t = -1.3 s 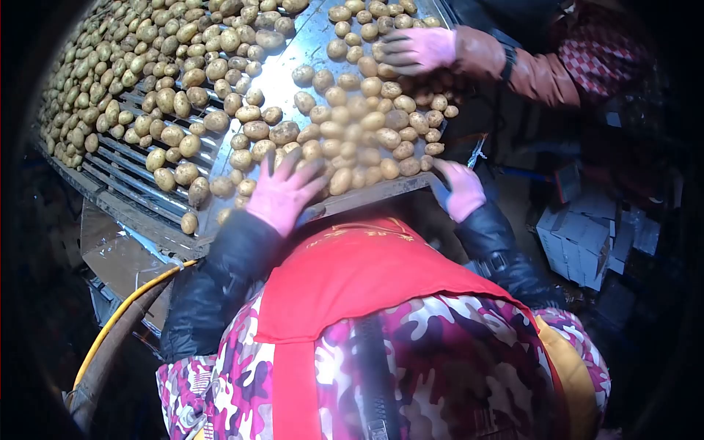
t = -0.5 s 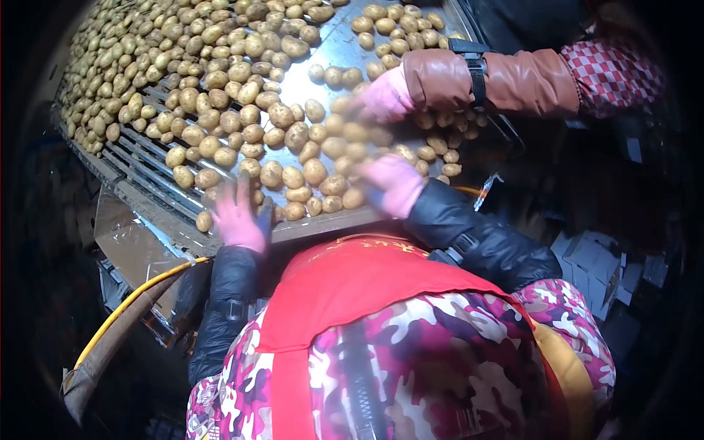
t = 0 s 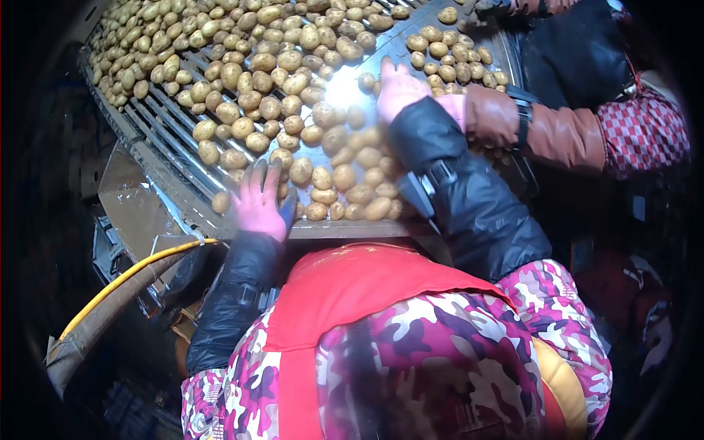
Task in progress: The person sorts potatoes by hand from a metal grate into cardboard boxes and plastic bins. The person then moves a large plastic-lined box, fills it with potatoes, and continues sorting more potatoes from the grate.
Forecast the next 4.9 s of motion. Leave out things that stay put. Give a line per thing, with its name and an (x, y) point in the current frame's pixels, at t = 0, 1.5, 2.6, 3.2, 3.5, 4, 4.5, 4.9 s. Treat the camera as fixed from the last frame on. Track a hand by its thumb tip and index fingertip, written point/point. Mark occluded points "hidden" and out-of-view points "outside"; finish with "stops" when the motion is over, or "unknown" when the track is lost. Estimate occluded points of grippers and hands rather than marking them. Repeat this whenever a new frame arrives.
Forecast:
oval tan potato: hidden hidden hidden (316, 166) (318, 181) hidden hidden hidden
left hand: (290, 195)/(277, 162) (315, 222)/(319, 187) (304, 159)/(296, 152) (285, 153)/(295, 145) (302, 159)/(317, 173) (275, 174)/(265, 159) (269, 162)/(292, 156) (271, 190)/(289, 179)
right hand: (385, 86)/(390, 64) (373, 187)/(391, 146) (304, 189)/(301, 163) (304, 192)/(304, 153) (310, 205)/(305, 170) (323, 127)/(316, 110) (298, 145)/(294, 127) (271, 109)/(256, 78)

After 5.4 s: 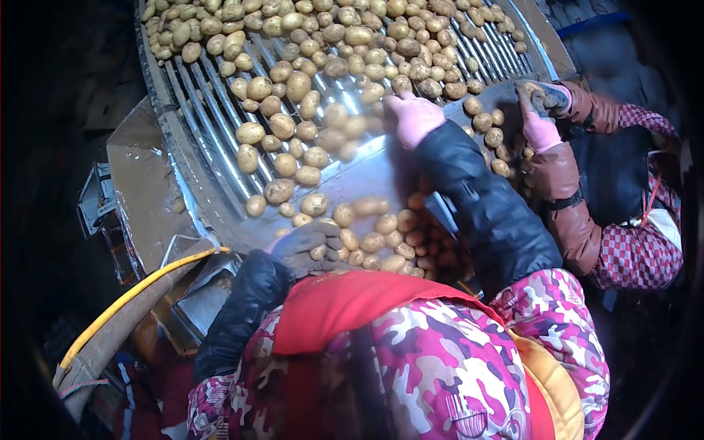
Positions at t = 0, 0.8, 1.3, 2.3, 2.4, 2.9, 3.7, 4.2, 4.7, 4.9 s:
handful of small potatoes: (321, 249) (316, 238) (322, 230) (310, 237) (311, 238) (312, 237) (316, 238) (313, 236) (307, 234) (305, 233)
left hand: (316, 237)/(335, 231) (301, 223)/(325, 218) (306, 211)/(331, 201) (312, 227)/(332, 218) (314, 229)/(332, 219) (315, 228)/(334, 219) (309, 220)/(329, 215) (305, 216)/(330, 210) (326, 190)/(348, 181) (349, 225)/(353, 194)
right hand: (397, 121)/(393, 106) (361, 84)/(360, 78) (322, 165)/(323, 153) (355, 84)/(355, 75) (350, 77)/(352, 67) (341, 50)/(328, 29) (343, 63)/(331, 53) (377, 76)/(363, 74) (329, 182)/(320, 183) (319, 225)/(307, 222)

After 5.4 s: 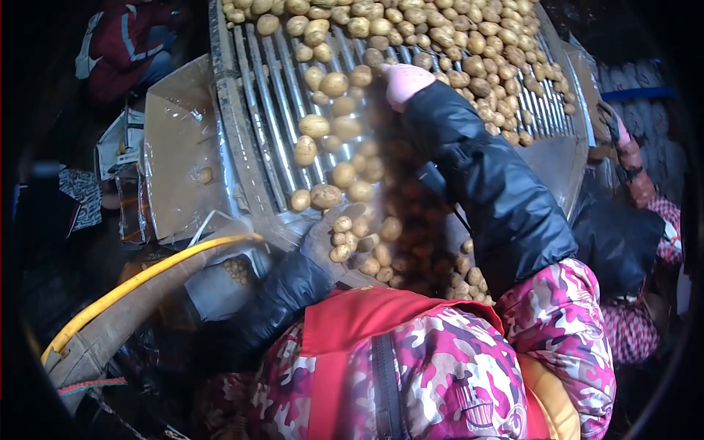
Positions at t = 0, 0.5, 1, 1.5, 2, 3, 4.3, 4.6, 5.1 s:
handful of small potatoes: (345, 238) (355, 251) (348, 239) (353, 241) (357, 247) (350, 247) (239, 274) stops
left hand: (345, 215)/(361, 210) (341, 221)/(367, 225) (338, 214)/(357, 211) (350, 214)/(364, 212) (340, 210)/(362, 219) (335, 234)/(352, 235) (206, 308)/(216, 301) (234, 282)/(239, 270) (405, 258)/(411, 239)
right hand: (394, 81)/(381, 71) (313, 103)/(314, 99) (378, 100)/(375, 98) (356, 105)/(348, 97) (307, 109)/(311, 98) (430, 135)/(426, 130) (271, 316)/(263, 292) (355, 289)/(357, 280) (459, 242)/(463, 227)

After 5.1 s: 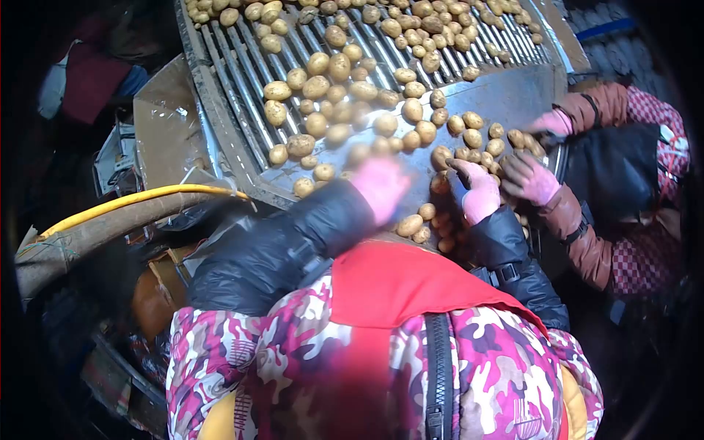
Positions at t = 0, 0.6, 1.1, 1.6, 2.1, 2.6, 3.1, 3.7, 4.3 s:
large yellow potato: (277, 91) (277, 91) (277, 91) (277, 91) (277, 91) (295, 82) hidden hidden hidden
large oval potato: hidden hidden hidden hidden hidden hidden hidden (407, 154) (441, 153)
left hand: (396, 203)/(400, 182) (290, 216)/(305, 205) (186, 243)/(194, 242) (294, 197)/(311, 183) (296, 79)/(267, 61) (308, 81)/(285, 66) (407, 197)/(433, 157) (390, 173)/(388, 133) (453, 140)/(457, 145)
right hand: (451, 176)/(453, 160) (310, 146)/(301, 133) (324, 170)/(325, 150) (344, 188)/(343, 152) (436, 185)/(436, 160) (314, 48)/(320, 30) (452, 149)/(467, 122) (459, 254)/(474, 231) (430, 267)/(433, 244)

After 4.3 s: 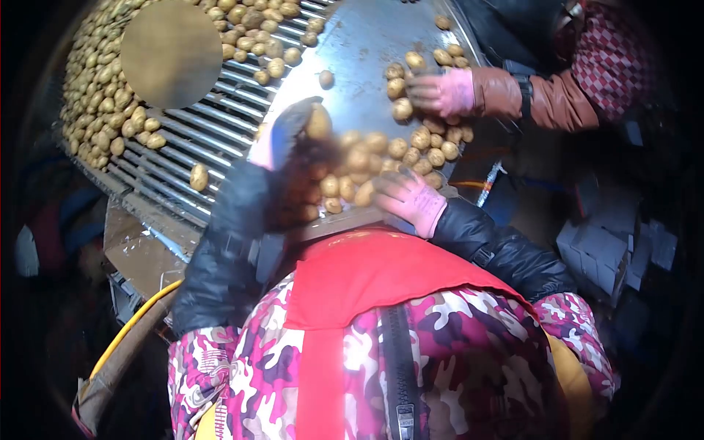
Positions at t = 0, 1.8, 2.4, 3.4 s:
left hand: (309, 108)/(325, 105) (200, 301)/(208, 286) (129, 88)/(109, 85) (173, 46)/(167, 53)
right hand: (391, 217)/(376, 197) (314, 208)/(288, 192) (186, 11)/outside (184, 33)/(186, 22)

